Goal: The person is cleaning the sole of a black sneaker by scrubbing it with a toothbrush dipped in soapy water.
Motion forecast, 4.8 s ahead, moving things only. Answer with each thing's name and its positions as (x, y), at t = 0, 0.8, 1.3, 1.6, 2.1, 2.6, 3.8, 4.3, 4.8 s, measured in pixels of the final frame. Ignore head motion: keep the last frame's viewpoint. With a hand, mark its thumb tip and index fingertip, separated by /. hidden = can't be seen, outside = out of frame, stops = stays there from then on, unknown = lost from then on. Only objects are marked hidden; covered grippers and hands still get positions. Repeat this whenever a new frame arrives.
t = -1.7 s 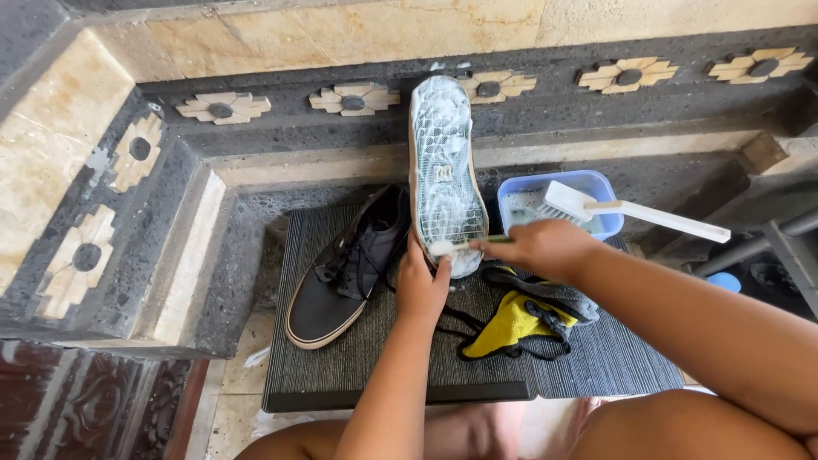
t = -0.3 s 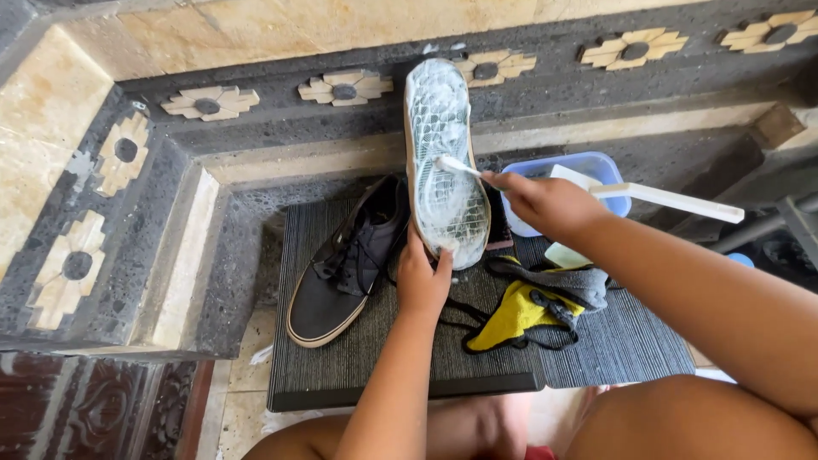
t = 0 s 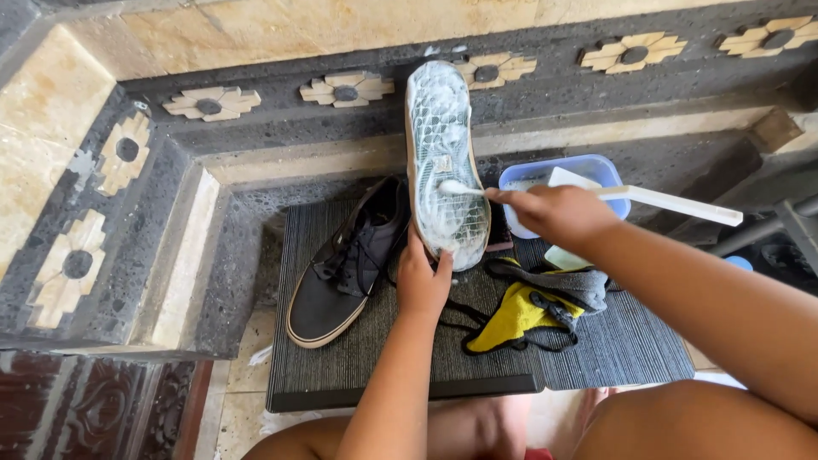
green and white toothbrush: (486, 193) (499, 247) (512, 206) (501, 196) (499, 237) (528, 181) (549, 191) (551, 194) (555, 193)
left hand: (444, 252)/(410, 220) (439, 252)/(408, 219) (440, 254)/(409, 219) (431, 254)/(404, 221) (427, 251)/(399, 218) stops
right hand: (523, 212)/(498, 196) (556, 253)/(513, 248) (552, 225)/(525, 209) (544, 213)/(517, 198) (548, 251)/(505, 239) (557, 212)/(538, 189) (558, 203)/(543, 191) (559, 199)/(552, 201) (577, 205)/(558, 196)

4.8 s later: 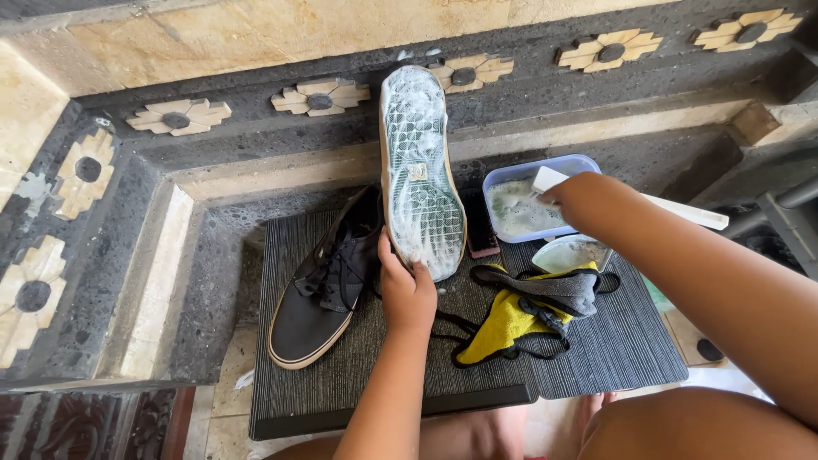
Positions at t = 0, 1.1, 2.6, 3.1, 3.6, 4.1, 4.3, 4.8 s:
green and white toothbrush: (543, 198) (543, 211) (548, 206) (549, 215) (549, 198) (539, 196) (545, 194) (548, 187)
long-handled white scrub brush: (647, 202) (655, 199) (619, 168) stops
right hand: (566, 210)/(547, 201) (560, 214)/(545, 210) (558, 212)/(544, 206) (561, 218)/(545, 212) (563, 207)/(547, 197) (557, 209)/(542, 196) (563, 204)/(549, 193) (566, 197)/(557, 184)

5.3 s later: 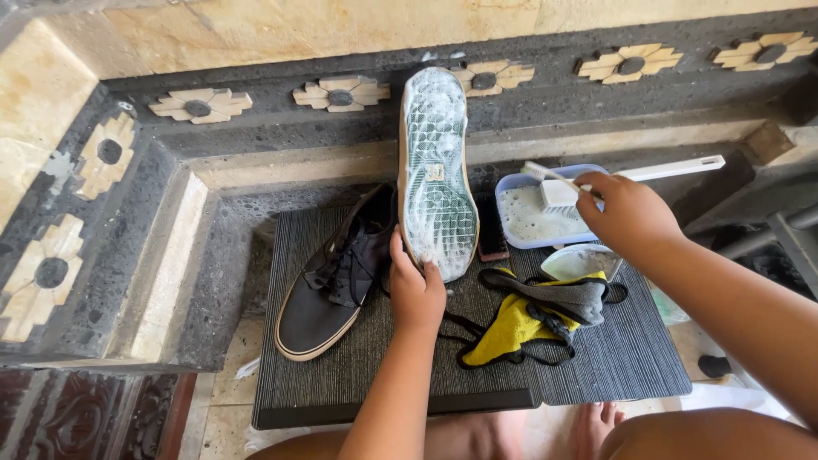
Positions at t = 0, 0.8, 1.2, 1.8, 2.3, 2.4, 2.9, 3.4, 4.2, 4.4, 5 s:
green and white toothbrush: (566, 181) (462, 124) (468, 126) (468, 103) (460, 125) (466, 149) (491, 122) (462, 108) (463, 96) (463, 132) (461, 107)
right hand: (586, 194)/(577, 188) (476, 141)/(468, 121) (479, 140)/(478, 130) (483, 109)/(482, 115) (468, 138)/(472, 139) (479, 157)/(481, 160) (496, 134)/(504, 141) (474, 122)/(481, 123) (472, 108)/(479, 103) (476, 143)/(483, 140) (467, 121)/(472, 122)

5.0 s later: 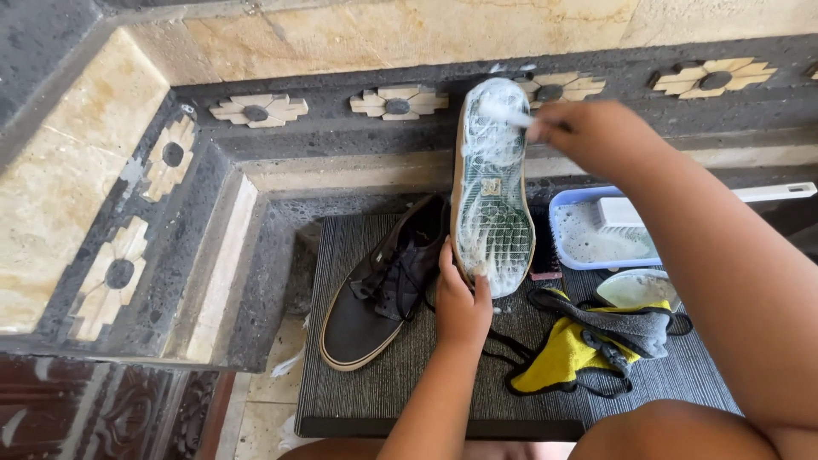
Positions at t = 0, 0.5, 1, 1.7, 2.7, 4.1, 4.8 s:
green and white toothbrush: (527, 121) (529, 165) (543, 118) (543, 145) (512, 165) (537, 150) (529, 143)
right hand: (533, 137)/(535, 136) (546, 170)/(550, 182) (554, 133)/(566, 150) (554, 155)/(570, 169) (524, 176)/(543, 201) (615, 191)/(566, 146) (579, 196)/(583, 182)

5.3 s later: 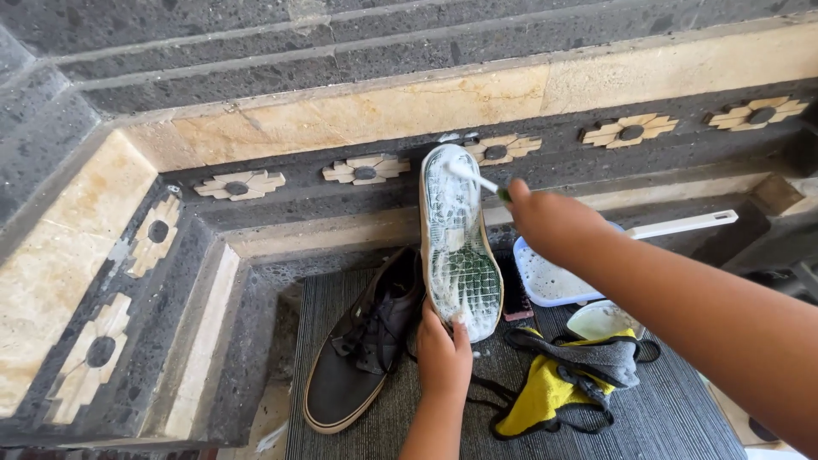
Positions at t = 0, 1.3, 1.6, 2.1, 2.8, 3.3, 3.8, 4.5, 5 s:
green and white toothbrush: (491, 187) (502, 195) (476, 253) (483, 214) (483, 178) (489, 193) (506, 194) (506, 216) (494, 267)
right hand: (516, 215)/(524, 214) (533, 221)/(539, 210) (509, 256)/(496, 243) (510, 219)/(503, 212) (499, 192)/(502, 176) (512, 210)/(511, 206) (526, 208)/(525, 209) (527, 229)/(534, 231) (523, 269)/(518, 264)

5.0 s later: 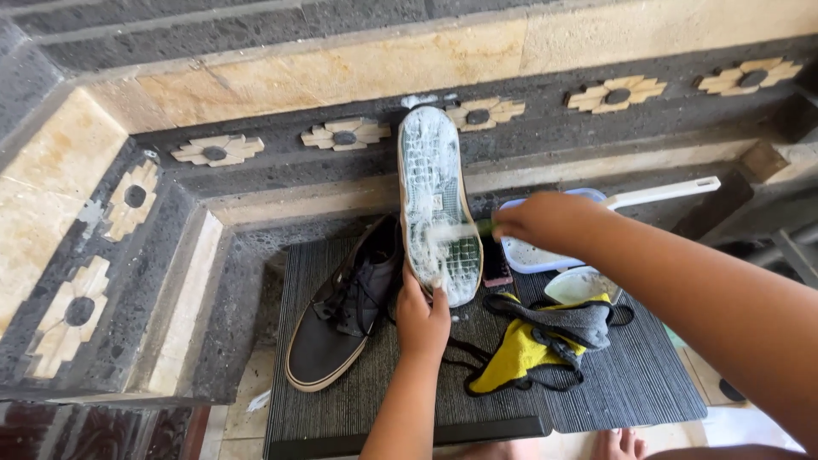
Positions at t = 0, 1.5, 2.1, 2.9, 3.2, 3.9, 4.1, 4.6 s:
green and white toothbrush: (473, 229) (477, 266) (512, 259) (508, 250) (506, 257) (555, 256) (561, 250) (584, 246)
left hand: (433, 287)/(406, 259) (434, 297)/(404, 256) (440, 300)/(401, 259) stops
right hand: (500, 230)/(497, 226) (502, 266)/(496, 259) (538, 269)/(534, 256) (527, 266)/(535, 271) (528, 265)/(530, 261) (576, 264)/(561, 251) (580, 258)/(565, 248) (603, 251)/(585, 237)

